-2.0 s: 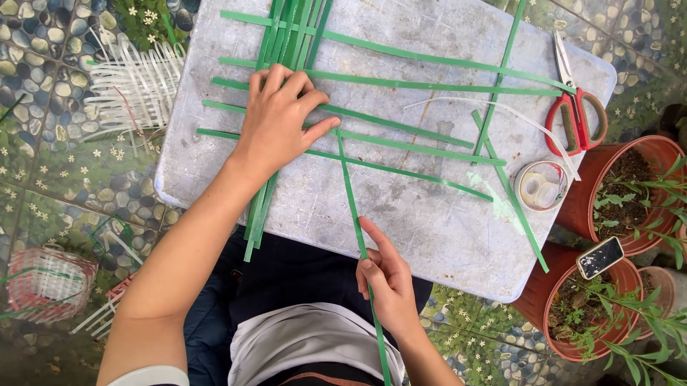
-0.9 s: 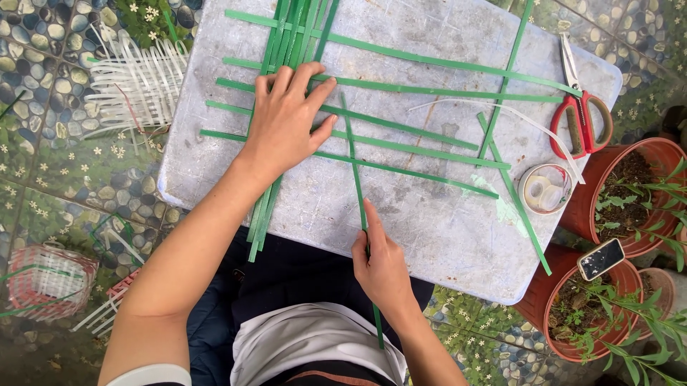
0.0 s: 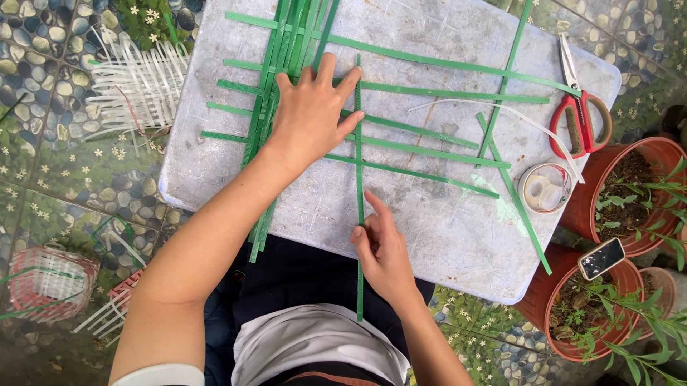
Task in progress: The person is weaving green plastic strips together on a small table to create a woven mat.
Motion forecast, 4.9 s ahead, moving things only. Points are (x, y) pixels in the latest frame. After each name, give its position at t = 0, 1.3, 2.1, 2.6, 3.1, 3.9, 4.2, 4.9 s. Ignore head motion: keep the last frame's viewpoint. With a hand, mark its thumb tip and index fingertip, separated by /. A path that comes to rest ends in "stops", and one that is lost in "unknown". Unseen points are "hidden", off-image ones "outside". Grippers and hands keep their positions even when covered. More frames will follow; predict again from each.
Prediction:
long dark green plastic strip: (360, 189) (357, 182) (350, 160) (350, 130) (349, 135) (343, 130) (321, 124) (307, 118)
left hand: (361, 112)/(353, 69) (342, 96)/(349, 55) (336, 96)/(352, 55) (297, 102)/(320, 82) (269, 157)/(278, 111) (256, 149)/(277, 125) (256, 142)/(277, 126) (259, 139)/(282, 118)
right hand: (358, 227)/(364, 195) (359, 224)/(361, 193) (350, 202)/(354, 172) (346, 212)/(353, 183) (349, 213)/(351, 186) (338, 211)/(340, 184) (312, 194)/(315, 166) (276, 205)/(288, 170)

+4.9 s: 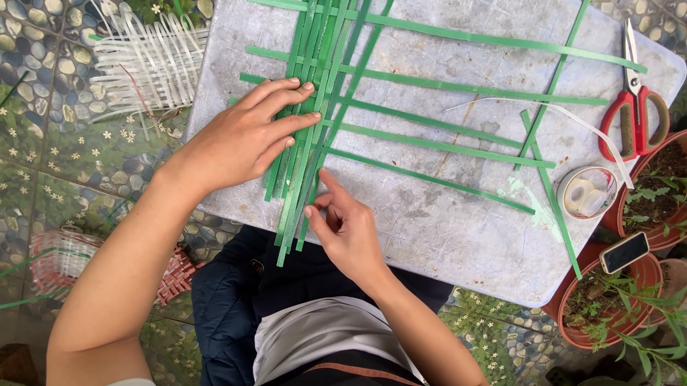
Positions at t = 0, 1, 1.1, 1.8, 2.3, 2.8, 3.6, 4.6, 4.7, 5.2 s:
long dark green plastic strip: (340, 114) (343, 90) (344, 93) (328, 103) stops
green plastic strip: (550, 193) (550, 193) (550, 193) (550, 193) (564, 226) (540, 207) (542, 204) (523, 263) (632, 314) (389, 147)
left hand: (291, 140)/(316, 117) (320, 168)/(320, 113) (319, 168)/(322, 117) (310, 152)/(321, 119) (309, 151)/(322, 118) (317, 147)/(322, 117) (318, 145)/(320, 116) (314, 152)/(317, 121) (314, 154)/(318, 123) (299, 149)/(313, 125)
right hand: (309, 210)/(320, 171) (323, 147)/(342, 108) (325, 151)/(342, 111) (476, 190)/(483, 178) (534, 127)/(546, 134) (562, 160)/(564, 159) (569, 206)/(573, 205) (534, 347)/(536, 341) (550, 357)/(557, 360) (363, 213)/(364, 206)

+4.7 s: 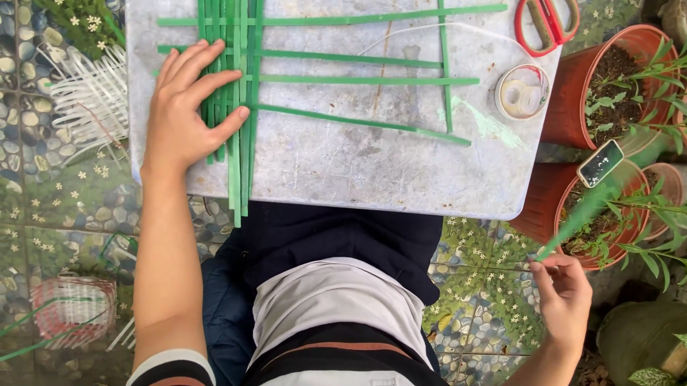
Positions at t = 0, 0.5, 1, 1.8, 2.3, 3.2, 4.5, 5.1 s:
green plastic strip: (597, 198) (311, 79) (275, 67) (311, 84) (290, 93) (362, 177) (377, 135) (373, 108)
left hand: (246, 106)/(242, 76) (224, 97)/(237, 78) (233, 102)/(243, 76) (251, 112)/(232, 66) (252, 106)/(233, 63) (250, 102)/(234, 61) (254, 104)/(239, 60) (255, 103)/(239, 58)
right hand: (536, 265)/(543, 266) (304, 148)/(305, 145) (267, 132)/(274, 137) (326, 134)/(306, 131) (276, 135)/(295, 126) (359, 177)/(362, 206) (375, 122)/(375, 117) (376, 113)/(378, 110)

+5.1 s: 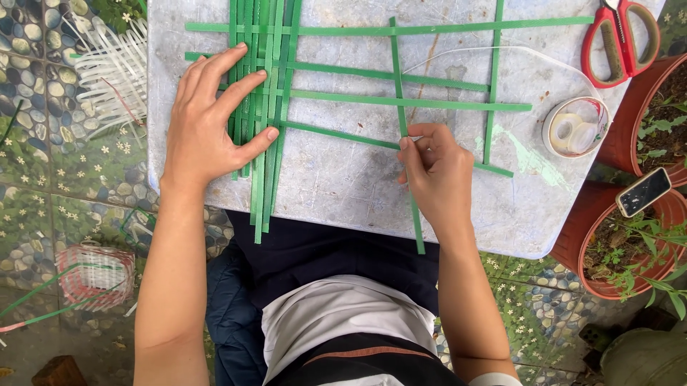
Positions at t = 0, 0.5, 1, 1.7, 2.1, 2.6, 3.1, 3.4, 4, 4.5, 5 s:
green plastic strip: (405, 135) (397, 50) (410, 50) (415, 61) (390, 62) (309, 56) (305, 58) (305, 60) (311, 60) (312, 62) (322, 62)
right hand: (408, 142)/(409, 138) (414, 107)/(422, 114) (416, 111)/(425, 110) (415, 140)/(429, 122) (381, 136)/(389, 122) (295, 134)/(305, 108) (279, 137)/(302, 104) (294, 138)/(309, 108) (312, 128)/(321, 131) (301, 118)/(326, 124) (338, 118)/(340, 127)

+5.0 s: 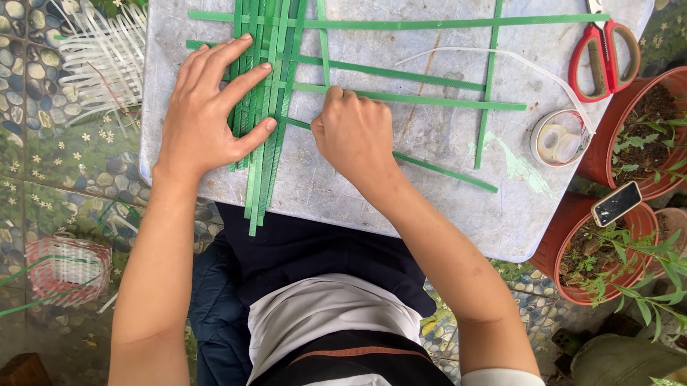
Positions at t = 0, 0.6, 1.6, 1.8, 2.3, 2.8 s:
green plastic strip: (325, 58) (331, 56) (303, 54) stops
left hand: (275, 116)/(271, 68) (274, 117)/(269, 68) (275, 116)/(270, 65) (277, 118)/(272, 68) (262, 115)/(270, 70) (255, 112)/(253, 50)
right hand: (337, 116)/(339, 124) (317, 127)/(330, 104) (321, 137)/(320, 129) (350, 145)/(352, 134) (354, 131)/(358, 126) (333, 127)/(339, 104)

